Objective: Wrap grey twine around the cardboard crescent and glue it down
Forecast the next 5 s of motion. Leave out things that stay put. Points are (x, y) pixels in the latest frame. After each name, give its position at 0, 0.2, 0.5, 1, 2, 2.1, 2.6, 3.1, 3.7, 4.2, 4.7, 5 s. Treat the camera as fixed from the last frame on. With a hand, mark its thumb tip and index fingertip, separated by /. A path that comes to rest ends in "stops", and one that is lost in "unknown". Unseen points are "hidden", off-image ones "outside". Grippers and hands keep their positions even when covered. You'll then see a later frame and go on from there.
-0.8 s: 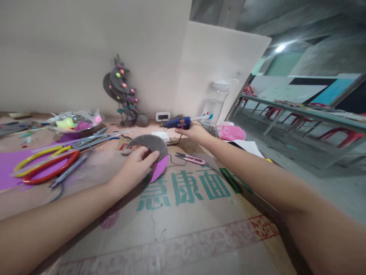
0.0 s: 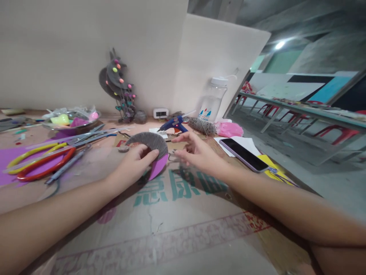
twine-wrapped purple cardboard crescent: (157, 141) (159, 143) (158, 143) (160, 146) (158, 143) (157, 142) (158, 142) (158, 143) (159, 144) (160, 145) (163, 148) (166, 146)
left hand: (161, 150)/(160, 155) (162, 151)/(163, 155) (161, 151)/(160, 158) (164, 155)/(158, 165) (161, 152)/(159, 159) (161, 152)/(158, 158) (161, 153)/(155, 160) (161, 153)/(158, 159) (161, 154)/(158, 161) (162, 155)/(157, 163) (166, 157)/(154, 169) (165, 155)/(160, 163)
right hand: (176, 151)/(176, 141) (170, 162)/(170, 144) (174, 155)/(175, 157) (174, 153)/(176, 157) (180, 146)/(179, 148) (181, 146)/(180, 148) (187, 151)/(182, 151) unknown

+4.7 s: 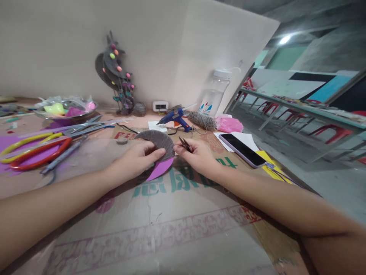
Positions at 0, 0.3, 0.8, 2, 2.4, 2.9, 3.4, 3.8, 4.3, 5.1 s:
twine-wrapped purple cardboard crescent: (164, 140) (166, 139) (170, 142) (152, 129) (148, 125) (149, 128) (149, 128) (151, 130) (153, 131) (154, 131)
small pink thread snips: (187, 146) (190, 145) (185, 146) (193, 151) (196, 135) (203, 128) (194, 142) (187, 153) stops
left hand: (166, 149)/(154, 161) (165, 147)/(160, 155) (166, 150)/(162, 150) (154, 135)/(151, 141) (155, 135)/(154, 137) (152, 137)/(150, 140) (156, 136)/(153, 140) (158, 137)/(155, 139) (159, 137)/(156, 141) (160, 139)/(157, 144)
right hand: (175, 146)/(174, 151) (176, 145)/(179, 151) (168, 152)/(166, 152) (186, 160)/(187, 158) (192, 146)/(190, 143) (192, 136)/(190, 139) (188, 136)/(180, 134) (207, 126)/(209, 127) (211, 118)/(206, 116) (206, 118)/(205, 115)

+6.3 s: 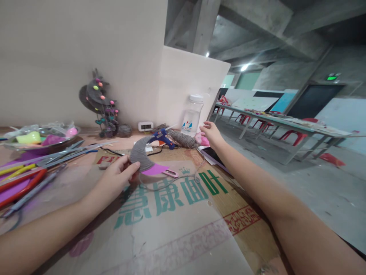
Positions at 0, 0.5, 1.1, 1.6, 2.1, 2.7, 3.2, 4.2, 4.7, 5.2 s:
spool of grey twine: (184, 139) (180, 139) (183, 140) (185, 147) (187, 144) (204, 127) (179, 139) (179, 139) (177, 138) (175, 138)
right hand: (199, 127)/(201, 124) (188, 146)/(190, 141) (210, 115)/(211, 116) (220, 102)/(216, 112) (191, 150)/(182, 142) (205, 126)/(201, 117) (191, 138)/(197, 142) (190, 133)/(191, 135) (180, 149)/(179, 147) (183, 146)/(180, 141)

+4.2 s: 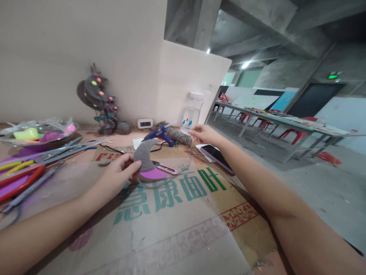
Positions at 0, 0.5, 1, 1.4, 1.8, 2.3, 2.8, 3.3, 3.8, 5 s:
twine-wrapped purple cardboard crescent: (142, 156) (143, 156) (144, 157) (145, 158) (145, 158) (145, 157) (139, 155) (147, 161) (152, 181) (156, 169)
left hand: (143, 161)/(140, 166) (143, 162)/(140, 166) (145, 162)/(141, 167) (146, 162)/(142, 166) (146, 163)/(143, 166) (146, 162)/(142, 166) (143, 157)/(139, 162) (141, 158)/(142, 161) (128, 151)/(131, 151) (151, 173)/(156, 180)
right hand: (189, 130)/(191, 132) (179, 146)/(179, 144) (182, 143)/(180, 139) (181, 146)/(180, 145) (194, 125)/(195, 130) (228, 98)/(226, 101) (189, 119)/(189, 127) (159, 153)/(158, 154) (168, 175)/(163, 178) (162, 154)/(154, 152)

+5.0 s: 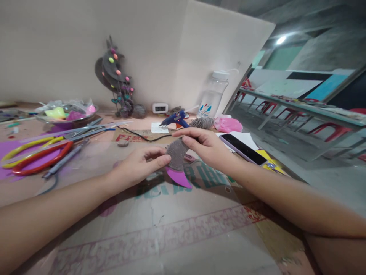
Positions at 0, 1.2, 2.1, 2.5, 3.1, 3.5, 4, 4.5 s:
twine-wrapped purple cardboard crescent: (176, 154) (160, 140) (153, 135) (152, 134) (153, 135) (147, 132) (150, 133) (153, 137)
left hand: (172, 157)/(176, 164) (162, 141)/(160, 149) (164, 142)/(164, 140) (162, 140)/(163, 139) (163, 141)/(161, 144) (157, 136)/(160, 138) (161, 140)/(157, 146) (164, 145)/(161, 145)
right hand: (183, 138)/(174, 135) (179, 147)/(178, 154) (173, 150)/(172, 153) (172, 151)/(172, 154) (170, 156)/(168, 161) (169, 175)/(174, 175) (171, 152)/(169, 155) (173, 150)/(173, 155)

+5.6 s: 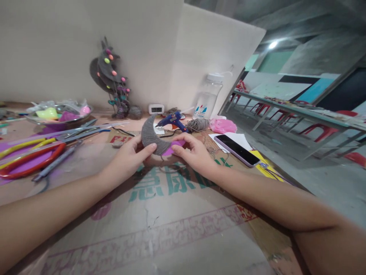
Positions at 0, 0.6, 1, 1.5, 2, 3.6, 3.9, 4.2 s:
twine-wrapped purple cardboard crescent: (150, 139) (151, 138) (151, 138) (148, 136) (147, 135) (142, 133) (144, 135) (145, 137)
blue hot glue gun: (170, 119) (170, 119) (170, 119) (170, 119) (170, 119) (201, 136) (195, 145) (188, 154)
left hand: (158, 144)/(160, 141) (158, 144)/(160, 141) (157, 143)/(160, 141) (155, 140)/(154, 148) (153, 137)/(150, 148) (151, 137)/(145, 147) (151, 139)/(147, 149) (152, 140)/(148, 150)
right hand: (172, 146)/(171, 143) (175, 147)/(171, 151) (173, 147)/(174, 152) (184, 131)/(183, 140) (176, 155)/(178, 151) (193, 142)/(192, 143) unknown

